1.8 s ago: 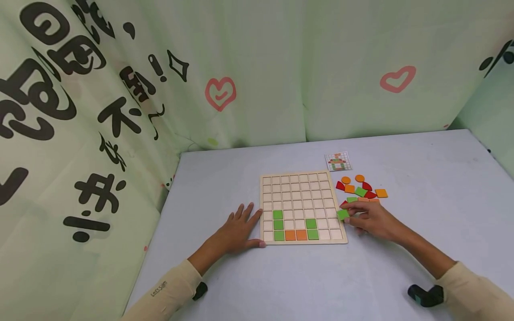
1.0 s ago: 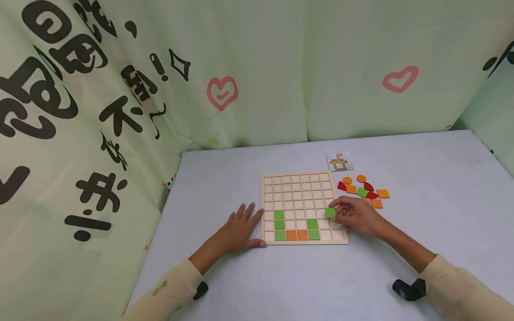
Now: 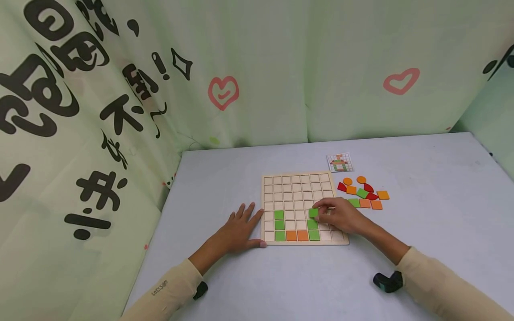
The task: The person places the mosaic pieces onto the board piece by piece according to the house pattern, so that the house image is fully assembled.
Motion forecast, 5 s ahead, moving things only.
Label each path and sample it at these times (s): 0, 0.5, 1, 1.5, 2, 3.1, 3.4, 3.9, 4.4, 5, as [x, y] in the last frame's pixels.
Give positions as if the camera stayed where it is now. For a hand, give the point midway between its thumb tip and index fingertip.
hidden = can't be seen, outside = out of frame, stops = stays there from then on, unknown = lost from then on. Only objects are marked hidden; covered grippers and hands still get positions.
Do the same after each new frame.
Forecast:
right hand: [320, 212] [317, 212] [317, 213] [317, 212] [316, 212] [338, 189] stops

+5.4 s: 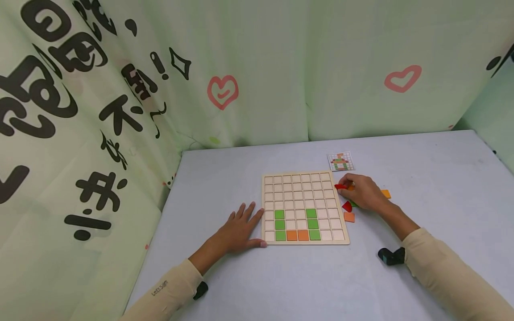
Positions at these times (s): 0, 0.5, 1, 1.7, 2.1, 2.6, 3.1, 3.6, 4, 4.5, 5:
red quarter-circle tile: [340, 186] [340, 184] [334, 185] [321, 192] [312, 197] [295, 199] [277, 203] [269, 205] stops
right hand: [344, 188] [343, 186] [340, 187] [326, 191] [317, 197] [301, 199] [283, 202] [278, 204] [277, 204] [278, 204] [289, 206]

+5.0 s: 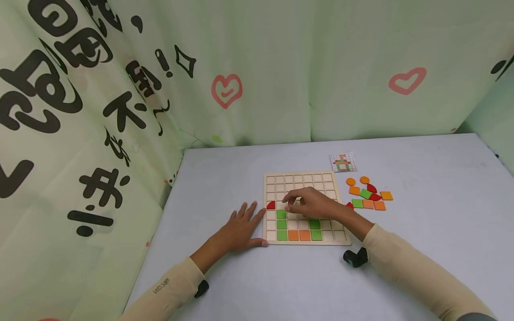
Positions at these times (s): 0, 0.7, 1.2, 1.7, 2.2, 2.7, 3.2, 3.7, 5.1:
yellow-orange square tile: [386, 195] [386, 195] [386, 195] [387, 195] [387, 195] [374, 193] [353, 200] [327, 203] [283, 204]
right hand: [291, 206] [358, 193] [387, 194] [389, 196] [386, 195] [376, 194] [357, 201] [333, 203] [291, 203]

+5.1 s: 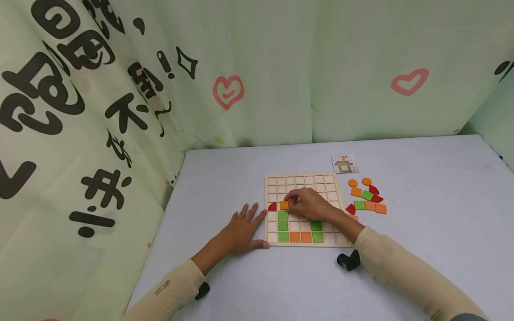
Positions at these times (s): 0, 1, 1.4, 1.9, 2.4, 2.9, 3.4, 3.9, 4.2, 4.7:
orange square tile: [381, 209] [381, 209] [381, 209] [381, 209] [382, 208] [381, 209] [382, 209] [378, 207] [371, 205] [355, 207]
right hand: [292, 205] [293, 204] [324, 197] [378, 198] [383, 206] [385, 209] [384, 209] [379, 207] [372, 206] [358, 207]

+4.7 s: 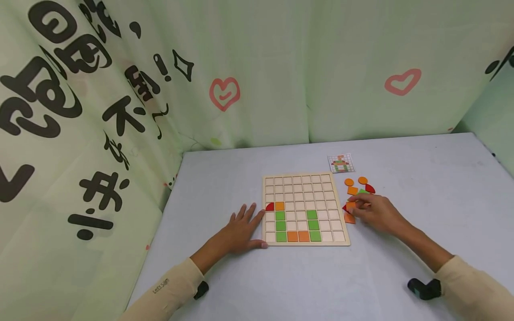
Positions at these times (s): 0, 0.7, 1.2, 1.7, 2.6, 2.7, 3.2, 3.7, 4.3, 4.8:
orange square tile: [351, 206] [331, 206] [318, 206] [304, 205] [290, 205] stops
right hand: [354, 206] [335, 207] [323, 207] [310, 205] [295, 205] [295, 205] [295, 205] [298, 203] [338, 202] [354, 213]

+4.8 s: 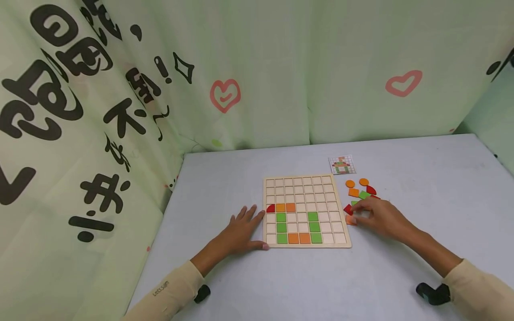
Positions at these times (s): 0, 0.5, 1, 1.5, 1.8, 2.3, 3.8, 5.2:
orange square tile: [351, 220] [350, 220] [351, 220] [353, 217] [349, 217] [343, 217] [313, 208] [301, 207]
right hand: [355, 215] [354, 219] [354, 220] [353, 216] [350, 216] [346, 217] [319, 208] [306, 207]

